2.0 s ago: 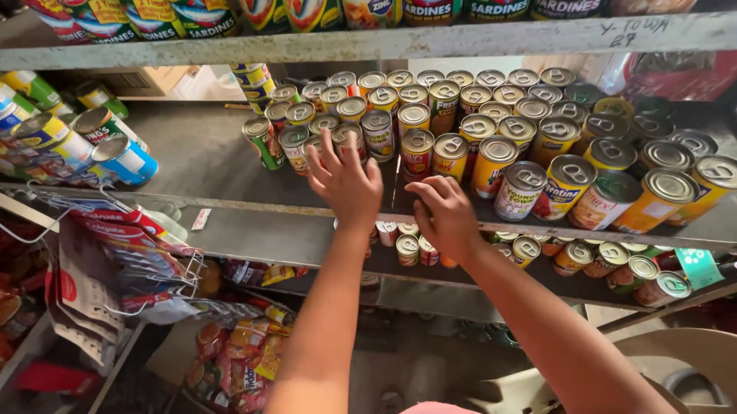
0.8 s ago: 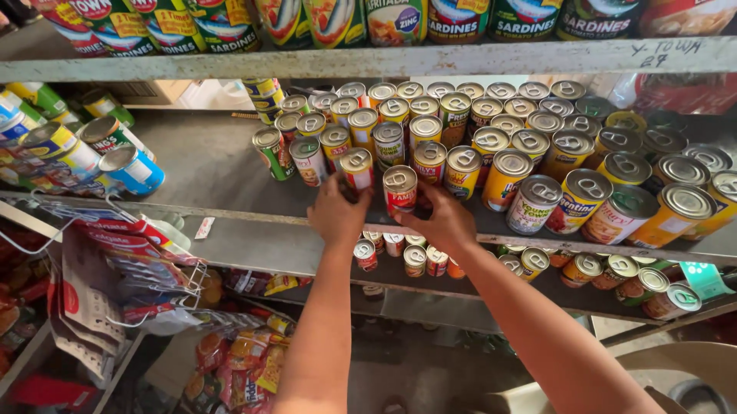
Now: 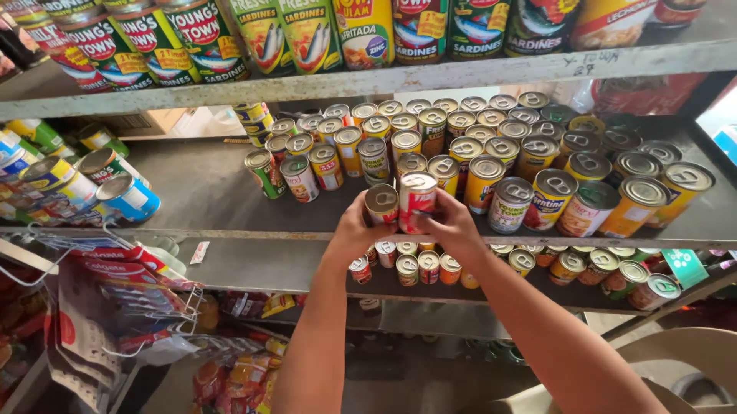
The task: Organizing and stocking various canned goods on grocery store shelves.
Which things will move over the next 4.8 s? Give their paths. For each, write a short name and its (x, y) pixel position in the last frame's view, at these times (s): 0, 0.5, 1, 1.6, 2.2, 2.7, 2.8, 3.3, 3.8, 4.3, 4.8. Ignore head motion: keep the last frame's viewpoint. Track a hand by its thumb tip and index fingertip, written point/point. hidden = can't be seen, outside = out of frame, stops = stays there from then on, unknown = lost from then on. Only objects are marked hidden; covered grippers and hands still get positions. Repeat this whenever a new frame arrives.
red Family's Brand sardine can: (417, 201) (478, 180) (514, 180) outside outside outside outside hidden hidden hidden hidden
red Family's Brand sardine can: (382, 207) (429, 220) (491, 228) (699, 142) outside outside outside (681, 34) hidden hidden hidden
dark red Family's Brand can: (411, 166) (411, 166) (411, 166) (411, 166) (411, 166) (411, 166) (411, 166) (411, 166) (411, 166) (405, 185) (402, 183)
left hand: (393, 228)/(385, 194) (424, 237)/(430, 189) (513, 250)/(496, 205) (717, 199)/(645, 111) (721, 16)/outside (699, 21)/outside (692, 22)/outside (577, 91)/(584, 46) (394, 192)/(384, 176) (404, 206)/(387, 186) (413, 198)/(387, 176)
right hand: (415, 219)/(412, 196) (480, 194)/(472, 172) (507, 209)/(507, 175) (715, 153)/(735, 75) outside outside outside (706, 72)/outside (436, 216)/(433, 197) (428, 230)/(428, 203) (432, 231)/(426, 211)

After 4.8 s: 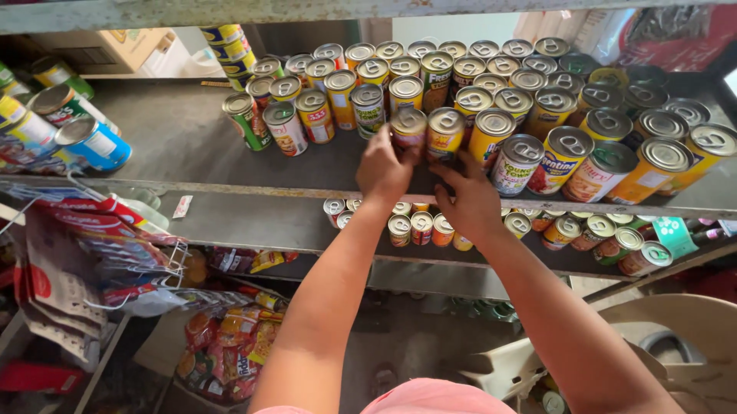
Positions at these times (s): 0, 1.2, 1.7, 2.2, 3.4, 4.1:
white Young's Town mackerel can: (516, 163) (527, 163) (525, 153) (481, 152) (463, 169) (463, 169)
yellow and blue Argentina can: (558, 160) (558, 160) (558, 160) (558, 160) (529, 150) (582, 155)
dark red Family's Brand can: (408, 133) (435, 133) stops
left hand: (419, 151)/(390, 123) (522, 161)/(528, 129) (551, 172)/(556, 147) (544, 169)/(553, 145) (576, 165)/(584, 136) (591, 176)/(600, 148)
right hand: (438, 190)/(433, 166) (516, 211)/(554, 171) (559, 216)/(565, 189) (675, 209)/outside (637, 209)/(710, 172) (614, 202)/(644, 175)

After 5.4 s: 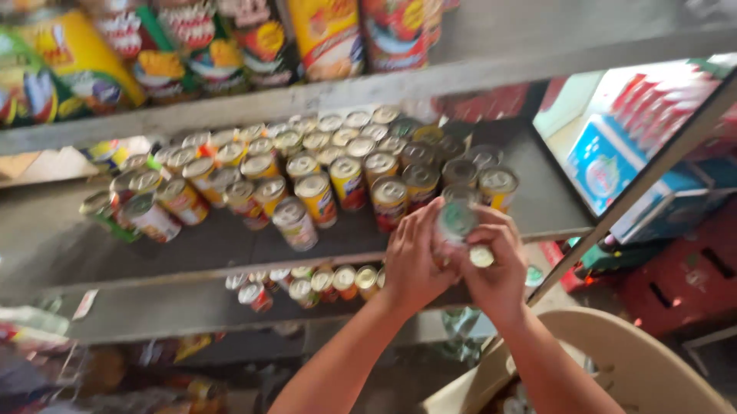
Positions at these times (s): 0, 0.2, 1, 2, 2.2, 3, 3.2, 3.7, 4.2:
white Century Tuna can with green lid: (455, 227) (434, 227) (426, 212) (445, 229) (443, 241) (351, 307) (354, 292) (455, 171) outside
white Century Tuna can with green lid: hidden hidden (458, 87) (521, 135) (484, 183) (389, 215) (406, 188) (527, 5) outside
left hand: (452, 252)/(438, 201) (455, 248)/(422, 198) (454, 227)/(419, 187) (464, 245)/(436, 201) (463, 251)/(432, 204) (385, 298)/(392, 223) (391, 278)/(394, 217) (471, 164)/(432, 49) (500, 34)/(522, 9)
right hand: (453, 248)/(472, 236) (469, 220)/(480, 204) (466, 131)/(440, 116) (529, 137)/(538, 110) (500, 183)/(503, 156) (424, 207)/(415, 145) (414, 204)/(422, 118) (497, 129)/(508, 47) outside

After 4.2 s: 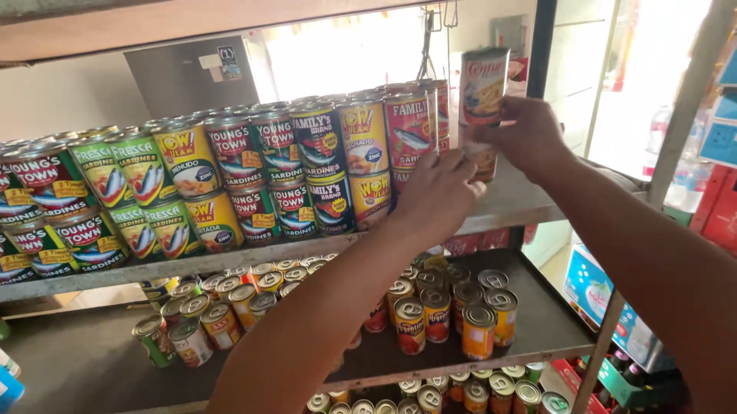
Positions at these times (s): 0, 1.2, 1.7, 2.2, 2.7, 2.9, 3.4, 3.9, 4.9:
white Century Tuna can with green lid: (191, 343) (191, 343) (191, 343) (191, 343) (169, 340) (190, 343) (266, 350) (300, 356) (296, 355)
yellow and red 555 can: (220, 327) (220, 327) (220, 327) (220, 327) (220, 327) (220, 327) (220, 327) (220, 327) (260, 339)
dark red Family's Brand can: (268, 326) (268, 326) (268, 326) (261, 325) (222, 327) stops
left hand: (469, 194)/(480, 180) (411, 267)/(418, 259) (246, 336)/(242, 322) (262, 363)/(271, 339) (180, 348)/(154, 333) (195, 355)/(172, 341) (272, 365)/(252, 338) (289, 375)/(287, 343) (243, 347)/(237, 338)

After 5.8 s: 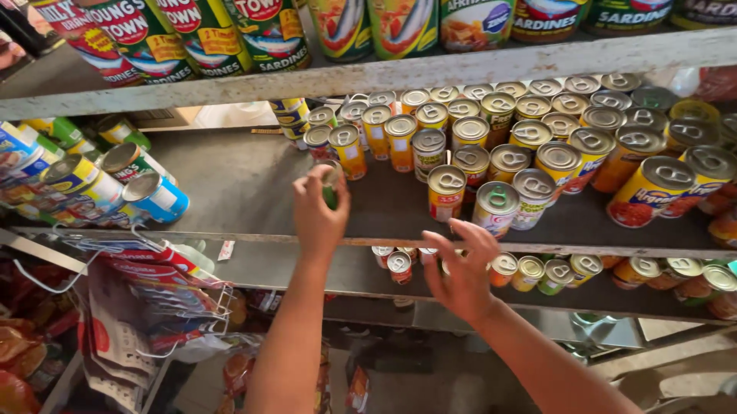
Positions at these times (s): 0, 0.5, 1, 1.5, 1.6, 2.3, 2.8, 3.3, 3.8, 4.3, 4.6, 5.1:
green and red can: (329, 184) (404, 186) stops
green Fresca sardine can: (453, 279) (453, 279) (453, 279) (453, 279) (453, 279) (495, 261) (529, 301) (620, 407) outside hidden hidden outside
green Fresca sardine can: (555, 276) (555, 276) (555, 276) (555, 276) (555, 276) (569, 281) (584, 299) (597, 326) (600, 281) hidden hidden outside
left hand: (339, 184)/(324, 166) (407, 206)/(386, 173) (441, 268)/(435, 253) (483, 302)/(482, 293) (485, 306)/(480, 294) (479, 275)/(469, 269) (509, 313)/(483, 286) (577, 380)/(550, 322) (591, 353)/(562, 275) unknown
right hand: (432, 251)/(436, 229) (414, 237)/(410, 212) (515, 267)/(507, 257) (553, 310)/(548, 300) (551, 309)/(548, 298) (559, 288)/(572, 286) (578, 308)/(616, 299) (571, 343)/(618, 291) (589, 355)/(627, 281) unknown

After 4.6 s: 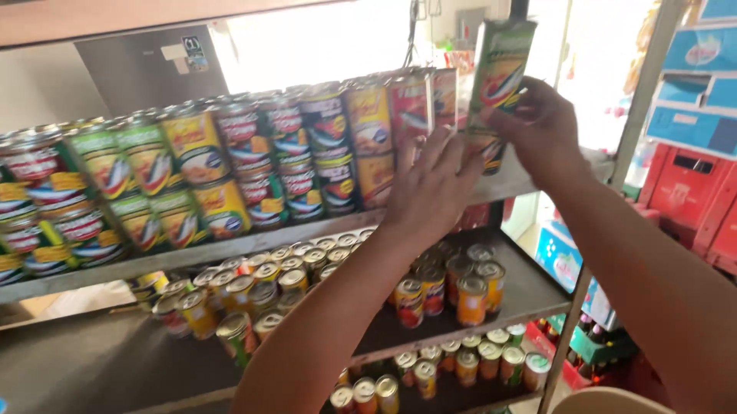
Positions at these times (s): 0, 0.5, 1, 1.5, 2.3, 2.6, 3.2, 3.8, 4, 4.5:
green Fresca sardine can: (488, 152) (477, 154) (465, 155) hidden hidden hidden hidden hidden hidden hidden
green Fresca sardine can: (502, 71) (459, 84) hidden hidden hidden hidden hidden hidden hidden hidden
left hand: (467, 175)/(476, 142) (474, 160)/(469, 158) (452, 196)/(453, 188) (366, 312)/(369, 296) outside/(332, 408) (326, 397)/(318, 377) (344, 389)/(327, 365) (342, 391)/(325, 375) (340, 392)/(324, 371) (367, 375)/(357, 360)
right hand: (485, 117)/(495, 86) (468, 124)/(462, 100) (493, 134)/(515, 116) (399, 307)/(402, 296) outside/(363, 405) (365, 391)/(363, 377) (380, 367)/(382, 342) (372, 377)/(382, 344) (373, 372)/(385, 348) (396, 366)/(396, 352)

